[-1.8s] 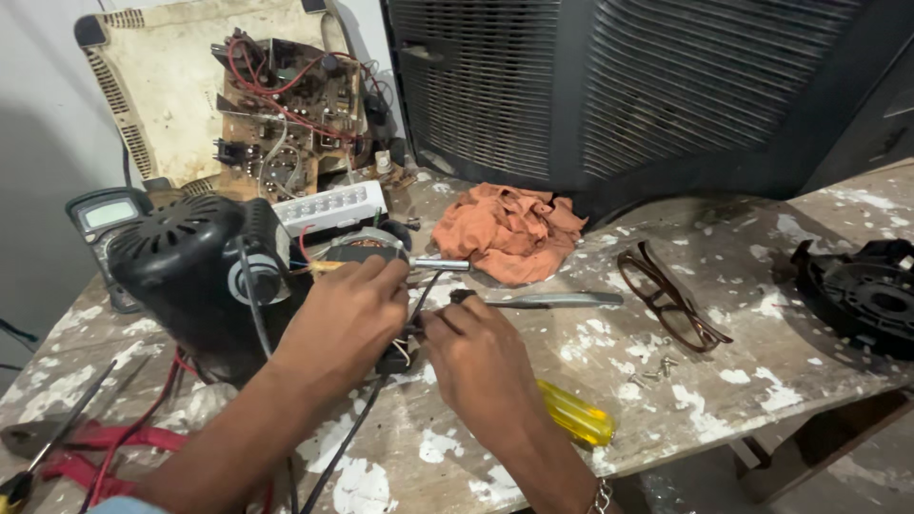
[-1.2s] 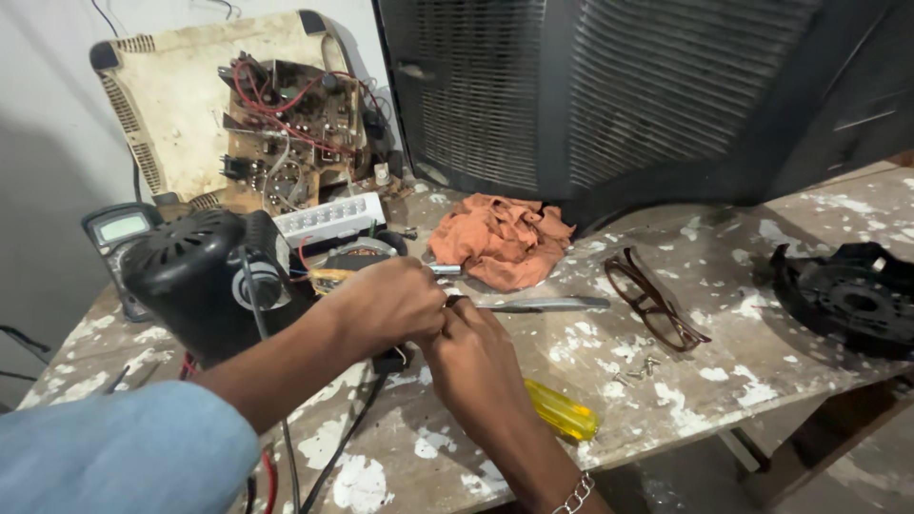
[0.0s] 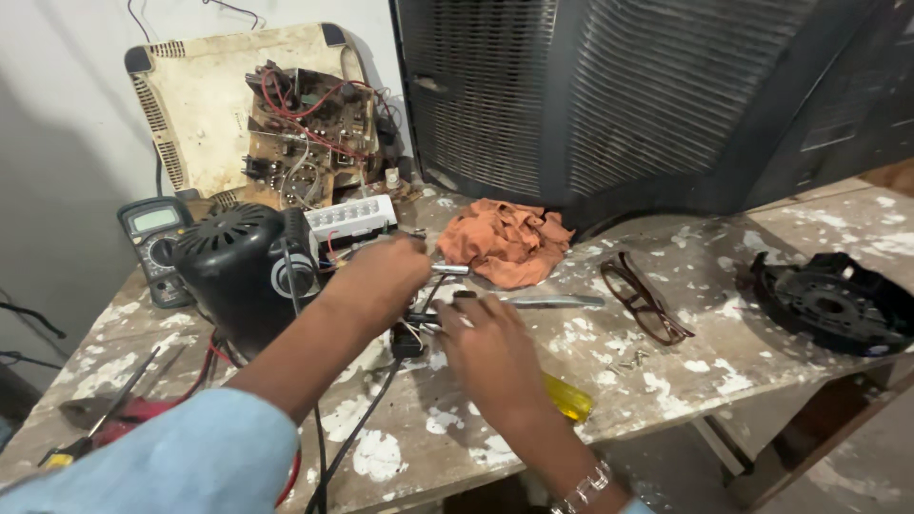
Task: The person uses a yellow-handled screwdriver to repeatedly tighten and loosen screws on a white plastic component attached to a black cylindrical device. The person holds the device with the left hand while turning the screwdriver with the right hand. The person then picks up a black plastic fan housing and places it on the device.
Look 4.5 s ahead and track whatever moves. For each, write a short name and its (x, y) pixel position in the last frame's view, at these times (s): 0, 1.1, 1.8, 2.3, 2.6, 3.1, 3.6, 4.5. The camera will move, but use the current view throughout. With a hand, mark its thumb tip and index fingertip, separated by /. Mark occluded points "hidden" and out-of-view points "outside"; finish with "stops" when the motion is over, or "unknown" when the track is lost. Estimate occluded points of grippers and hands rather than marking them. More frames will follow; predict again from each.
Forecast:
yellow-handled screwdriver: (551, 388) (475, 356) (475, 363) (446, 338) (428, 340) (441, 375) (447, 359) (469, 402)
left hand: (404, 284)/(415, 280) (422, 330)/(376, 283) (416, 320)/(375, 288) (417, 323)/(378, 290) (418, 326)/(382, 293) (418, 322)/(384, 295) (416, 323)/(378, 293) (417, 345)/(377, 310)
right hand: (444, 337)/(442, 305) (485, 386)/(480, 340) (479, 390)/(483, 350) (490, 415)/(448, 356) (469, 403)/(434, 345) (424, 418)/(468, 375) (477, 425)/(465, 377) (468, 486)/(525, 449)

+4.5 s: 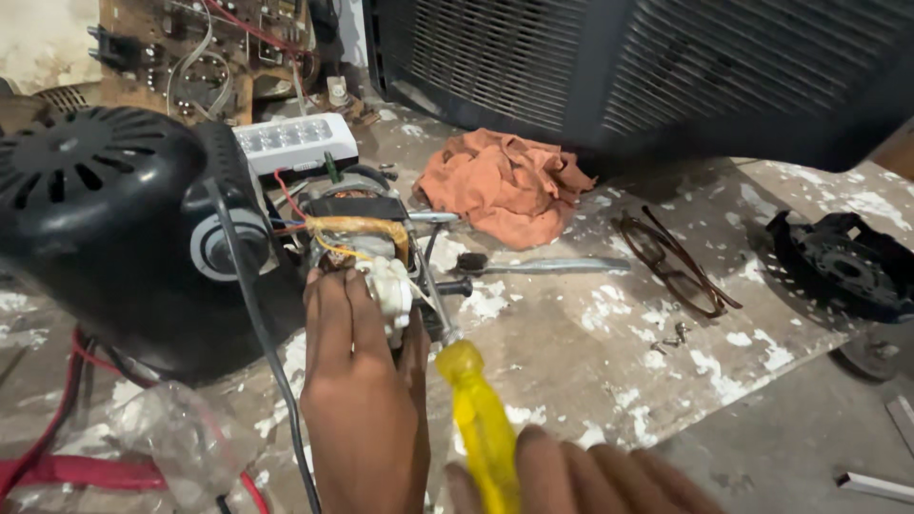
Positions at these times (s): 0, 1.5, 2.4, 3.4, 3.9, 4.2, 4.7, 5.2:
yellow-handled screwdriver: (468, 385) (483, 376) (469, 322) (503, 307) (516, 310) (489, 302) (505, 308) (501, 314)
fan motor with white plastic gearbox: (371, 264) (369, 261) (368, 246) (382, 247) (380, 250) (380, 257) (381, 253) (376, 249)
left hand: (410, 326)/(353, 280) (451, 364)/(457, 306) (419, 261)/(341, 233) (431, 264)/(355, 243) (426, 255)/(350, 235) (424, 265)/(360, 260) (432, 266)/(363, 254) (433, 268)/(344, 249)
right hand: (480, 489)/(542, 437) (520, 493)/(520, 442) (509, 385)/(488, 317) (502, 353)/(519, 298) (544, 364)/(509, 309) (537, 369)/(515, 326) (525, 299)/(502, 308) (518, 323)/(506, 310)

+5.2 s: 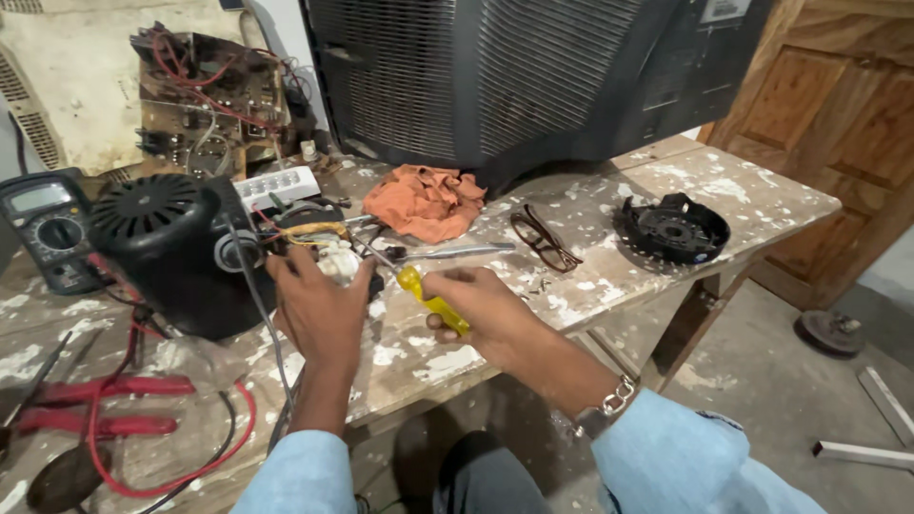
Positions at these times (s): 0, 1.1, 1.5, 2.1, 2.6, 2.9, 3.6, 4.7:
yellow-handled screwdriver: (417, 286) (395, 287) (399, 293) (409, 281) (401, 301) (404, 290) (424, 272) (400, 277)
left hand: (374, 263)/(307, 254) (359, 256)/(297, 247) stops
right hand: (425, 289)/(424, 285) (425, 329)/(412, 282) (397, 334)/(418, 292) (431, 288)/(440, 298) (407, 339)/(431, 297) (422, 327)/(426, 295) (448, 268)/(443, 275) (437, 324)/(400, 290)

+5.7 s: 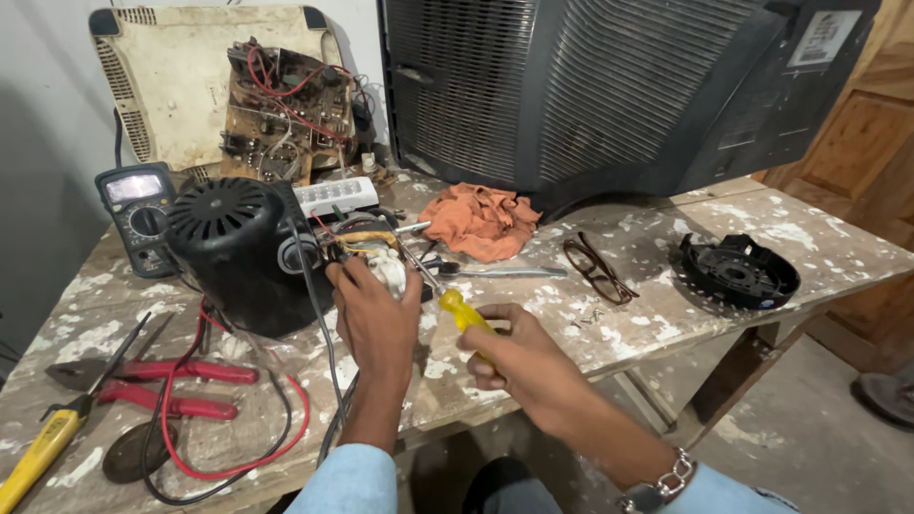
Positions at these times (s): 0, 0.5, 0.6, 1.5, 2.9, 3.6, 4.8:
yellow-handled screwdriver: (457, 307) (469, 282) (466, 284) (470, 302) (427, 405) (423, 427) (468, 353)
right hand: (467, 336)/(474, 320) (489, 312)/(482, 286) (488, 329)/(474, 296) (490, 330)/(512, 299) (418, 324)/(437, 324) (417, 345)/(427, 329) (433, 298)/(433, 285)

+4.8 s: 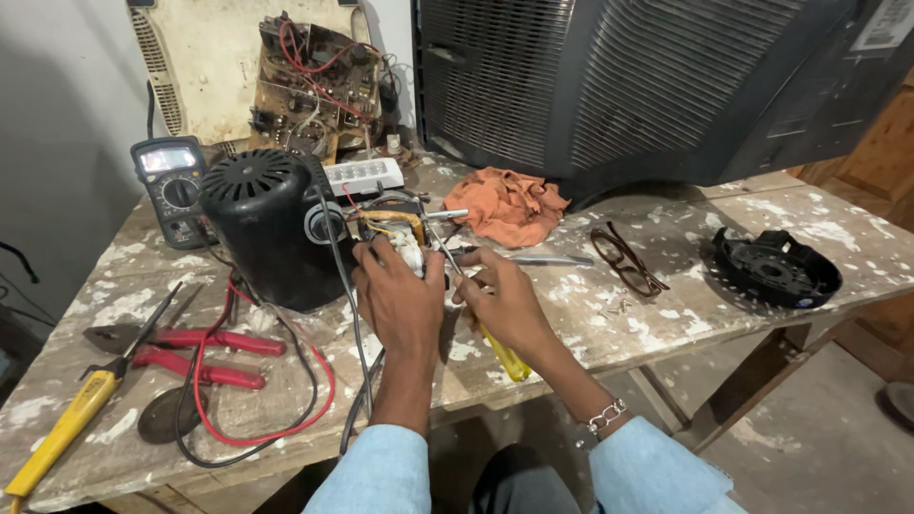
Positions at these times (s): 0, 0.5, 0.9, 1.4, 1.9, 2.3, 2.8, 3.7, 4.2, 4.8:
yellow-handled screwdriver: (490, 338) (498, 345) (484, 330) (467, 307) (474, 316) (468, 308) (470, 290) (473, 290) (472, 287) (491, 281)
left hand: (428, 251)/(385, 246) (426, 251)/(386, 246) (432, 256)/(389, 237) (423, 263)/(393, 235) (460, 350)/(478, 361) (469, 344)/(496, 348) (503, 348)/(482, 337) (487, 348)/(470, 317) (490, 340)/(468, 311) (522, 328)/(492, 293)
right hand: (456, 282)/(457, 269) (460, 286)/(456, 268) (459, 284)/(456, 273) (450, 257)/(446, 260) (453, 259)/(453, 271) (448, 262)/(445, 264) (453, 304)/(463, 270) (482, 323)/(485, 289) (490, 331)/(488, 302) (519, 317)/(518, 302)

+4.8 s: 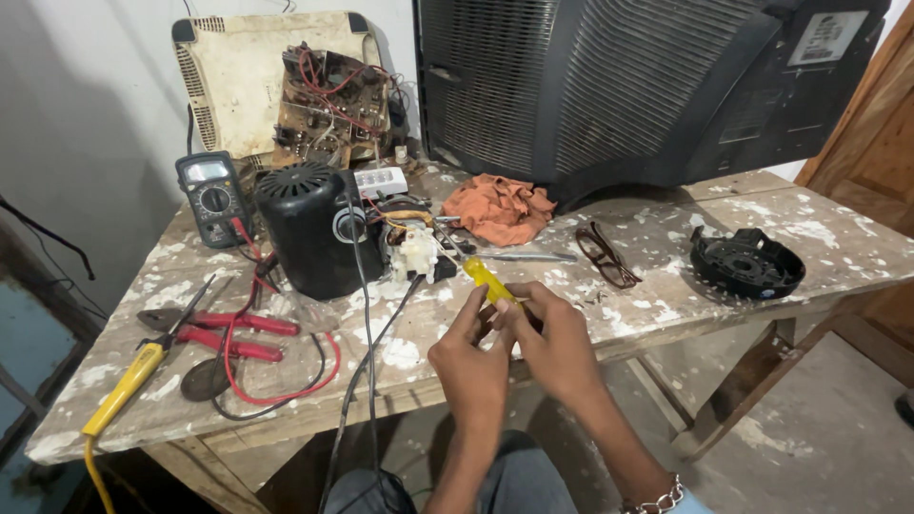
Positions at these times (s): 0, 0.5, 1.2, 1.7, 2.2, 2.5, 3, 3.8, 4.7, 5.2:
yellow-handled screwdriver: (480, 274) (487, 270) (494, 265) (485, 275) (480, 273) (494, 262) (490, 276) (490, 266) (480, 275) (481, 270)
left hand: (508, 315)/(482, 285) (523, 315)/(499, 279) (521, 306)/(500, 276) (423, 188)/(423, 168) (423, 203)/(408, 202) (423, 200)/(410, 201) (441, 236)/(452, 220) (447, 238)/(444, 221) (424, 210)/(406, 212) (446, 232)/(432, 199)
right hand: (504, 305)/(505, 293) (521, 295)/(530, 293) (521, 291)/(529, 266) (514, 303)/(489, 259) (501, 304)/(484, 264) (499, 266)/(499, 269) (515, 276)/(500, 286) (528, 310)/(502, 260) (483, 292)/(487, 289) (492, 272)/(482, 285)

